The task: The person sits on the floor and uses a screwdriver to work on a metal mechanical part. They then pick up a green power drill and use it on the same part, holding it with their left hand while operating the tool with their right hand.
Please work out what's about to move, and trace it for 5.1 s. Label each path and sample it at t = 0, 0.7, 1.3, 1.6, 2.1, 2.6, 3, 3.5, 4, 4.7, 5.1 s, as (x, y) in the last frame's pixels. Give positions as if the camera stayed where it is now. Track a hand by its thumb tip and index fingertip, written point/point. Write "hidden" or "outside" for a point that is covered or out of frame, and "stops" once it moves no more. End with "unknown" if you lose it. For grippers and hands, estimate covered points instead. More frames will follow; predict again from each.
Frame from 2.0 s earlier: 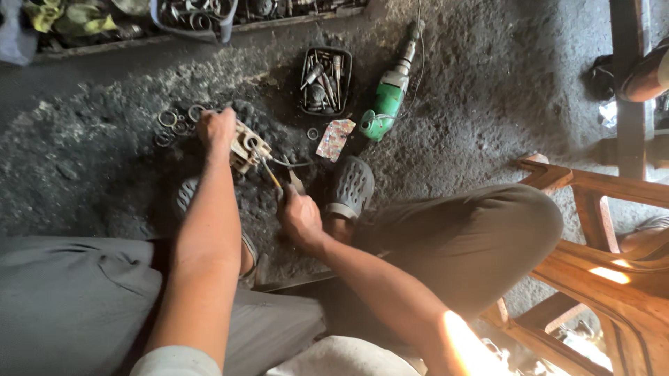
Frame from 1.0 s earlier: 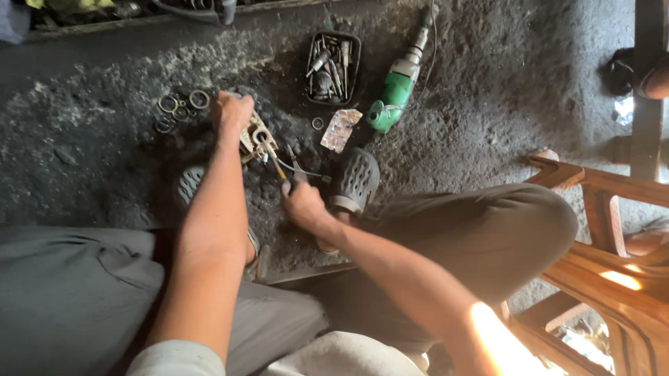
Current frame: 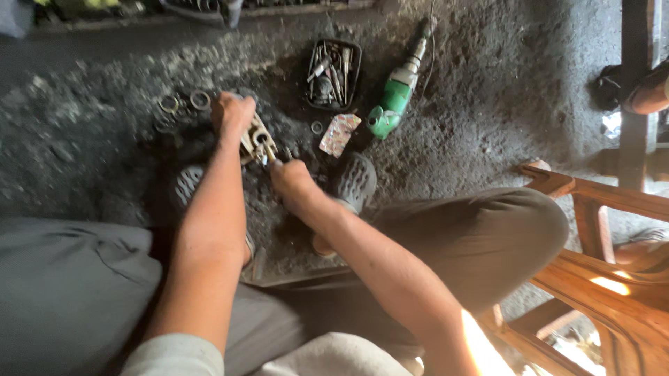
yellow and green screwdriver: (271, 156) (262, 148) (299, 145) (295, 152) (294, 152) (291, 149) (287, 150) (282, 158) (276, 165) (278, 175) (287, 153)
left hand: (249, 95)/(238, 99) (253, 98)/(244, 104) (255, 102)/(246, 104) (254, 99)/(246, 105) (251, 101)/(244, 108) (248, 98)/(241, 103) (246, 100)/(239, 102) (247, 97)/(240, 102) (247, 96)/(237, 100) (250, 99)/(242, 105) (258, 112)/(257, 120)
right hand: (292, 160)/(284, 161) (277, 148)/(285, 155) (302, 152)/(312, 148) (298, 160)/(305, 156) (298, 155)/(307, 154) (302, 163)/(308, 159) (297, 158)/(303, 159) (287, 165)/(298, 169) (286, 176)/(290, 179) (280, 183)/(286, 185) (293, 144)/(303, 145)

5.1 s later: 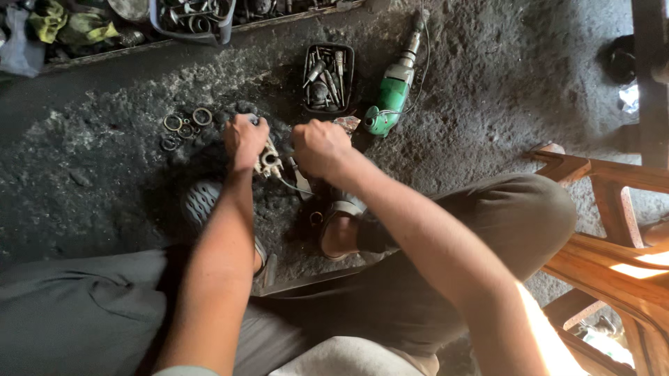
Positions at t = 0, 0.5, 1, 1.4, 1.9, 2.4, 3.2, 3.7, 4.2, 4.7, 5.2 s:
metal engine cylinder head: (268, 158) (274, 163) (273, 164) (277, 158) (269, 162) (266, 156) (268, 158) (255, 154) stops
yellow and green screwdriver: (292, 159) (309, 157) (292, 166) (311, 156) (299, 158) (311, 164) (304, 160) (301, 167) (269, 174) (281, 183) (275, 183)
left hand: (261, 121)/(261, 129) (268, 124)/(264, 126) (268, 123)/(263, 124) (273, 120)/(264, 124) (265, 123)/(260, 124) (257, 115)/(252, 121) (266, 120)/(260, 123) (248, 113)/(244, 120) (248, 109)/(243, 116) (257, 111)/(252, 113) (226, 121)/(229, 117)
right hand: (297, 150)/(307, 150) (314, 160)/(328, 151) (304, 163)/(308, 164) (319, 159)/(327, 153) (302, 160)/(310, 143) (325, 168)/(334, 169) (306, 161)/(312, 152) (311, 166)/(317, 170) (281, 203)/(279, 198) (290, 200)/(292, 204) (277, 200)/(286, 198)

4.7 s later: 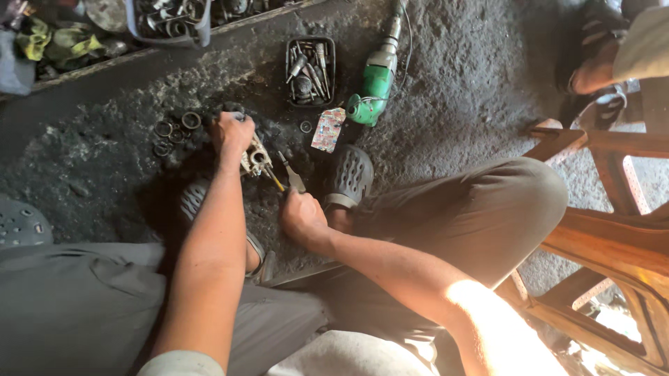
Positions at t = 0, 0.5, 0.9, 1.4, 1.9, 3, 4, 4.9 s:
metal engine cylinder head: (255, 156) (253, 152) (273, 153) (274, 149) (278, 156) (283, 159) (262, 152) (241, 151)
yellow and green screwdriver: (277, 182) (272, 182) (287, 186) (290, 177) hidden (292, 131) (291, 153) (272, 162)
left hand: (249, 112)/(244, 115) (219, 124)/(222, 120) (249, 124)/(248, 122) (249, 112)/(245, 115) (277, 107)/(268, 105) (287, 116)/(284, 115) (254, 118)/(258, 115) (218, 132)/(226, 123)
right hand: (287, 198)/(290, 202) (275, 198)/(284, 196) (287, 213)/(295, 192) (300, 199)/(304, 196) (281, 144)/(281, 142) (298, 125)/(315, 104) (297, 158)/(302, 148) (284, 158)/(288, 158)

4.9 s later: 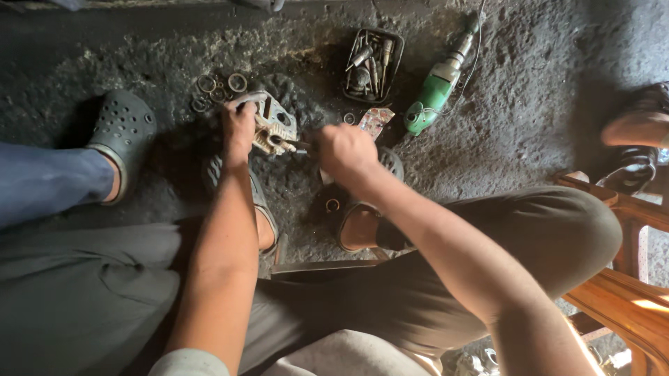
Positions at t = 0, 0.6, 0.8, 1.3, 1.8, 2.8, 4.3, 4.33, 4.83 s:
metal engine cylinder head: (270, 125) (266, 119) (264, 120) (268, 132) (276, 124) (291, 119) (270, 140) stops
yellow and green screwdriver: (304, 145) (331, 108) (341, 94) (299, 101) (306, 93) (321, 75) hidden hidden hidden
dark grey rag: hidden hidden hidden hidden hidden hidden (145, 14) (144, 11) (283, 28)
left hand: (252, 100)/(262, 93) (243, 88)/(246, 87) (236, 87)/(234, 88) (233, 112)/(234, 115) (258, 103)/(250, 108) (269, 94)/(255, 103) outside outside outside
right hand: (317, 144)/(321, 145) (295, 158)/(298, 160) (316, 115)/(326, 100) (291, 121)/(301, 134) (298, 117)/(304, 132) (313, 92)/(333, 76) (252, 121)/(270, 97) (247, 128)/(261, 105) (281, 17)/outside

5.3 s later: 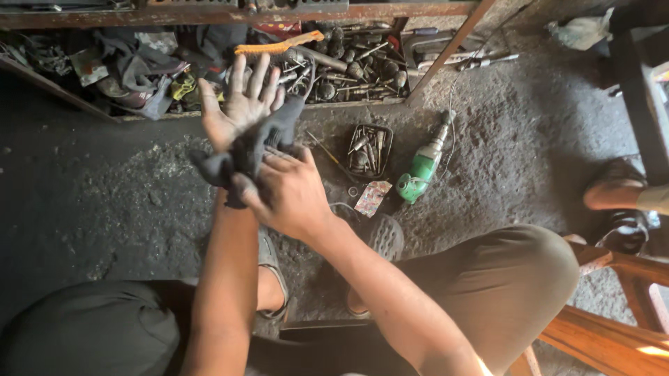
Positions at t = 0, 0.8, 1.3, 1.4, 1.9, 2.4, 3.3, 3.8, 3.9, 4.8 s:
green power drill: (421, 169) (421, 169) (434, 173) (438, 174) (418, 176) (343, 221) (356, 224) (374, 256) (377, 260) (373, 265)
dark grey rag: (251, 151) (234, 68) (112, 26) (112, 26) (112, 26) (112, 26) (112, 26) hidden hidden hidden
cone-headed grinding bit: (447, 117) (447, 117) (447, 117) (445, 117) (409, 133) (259, 141) (298, 151) (350, 154) (359, 143) (361, 135)
left hand: (203, 82)/(246, 53) (242, 75)/(246, 81) unknown
right hand: (250, 182)/(260, 173) (292, 133)/(292, 115) (403, 222)/(406, 215) (408, 216)/(412, 208) (418, 207)/(413, 184) (394, 238)/(361, 196) (403, 252)/(374, 208) (409, 317)/(398, 299) (408, 321)/(397, 303) (386, 327)/(384, 297)

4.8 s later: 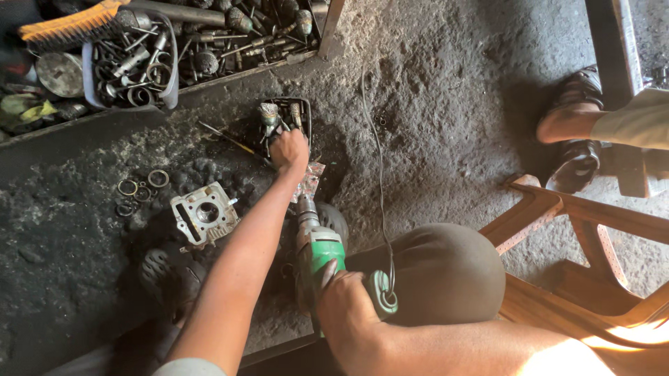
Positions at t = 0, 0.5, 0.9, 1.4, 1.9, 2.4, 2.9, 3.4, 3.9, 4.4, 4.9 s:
green power drill: (322, 257) (320, 259) (321, 257) (321, 253) (322, 245) (325, 237) (332, 227) (336, 225) (354, 249) (344, 259) (355, 222)
slim metal drill bit: (296, 114) (296, 114) (296, 114) (301, 117) (295, 171) (264, 186) (271, 198) (274, 208) (275, 253) (261, 270) (231, 327)
left hand: (301, 136)/(298, 141) (310, 145)/(309, 151) (318, 137)/(304, 146) (314, 134)/(305, 139) (301, 172)/(309, 174) (288, 169)/(296, 172) (301, 169)/(314, 174) (321, 170)/(329, 172) (344, 196)/(348, 199) (327, 217)/(330, 219) (199, 152)/(200, 176)
right hand: (343, 322)/(339, 288) (338, 323)/(327, 274) (339, 323)/(332, 281) (342, 318)/(332, 280) (348, 304)/(333, 270) (361, 286)/(338, 253) (364, 274)/(348, 250) (375, 270)/(351, 240) (387, 285)/(377, 271) (383, 300)/(365, 285) (392, 238)/(344, 208)

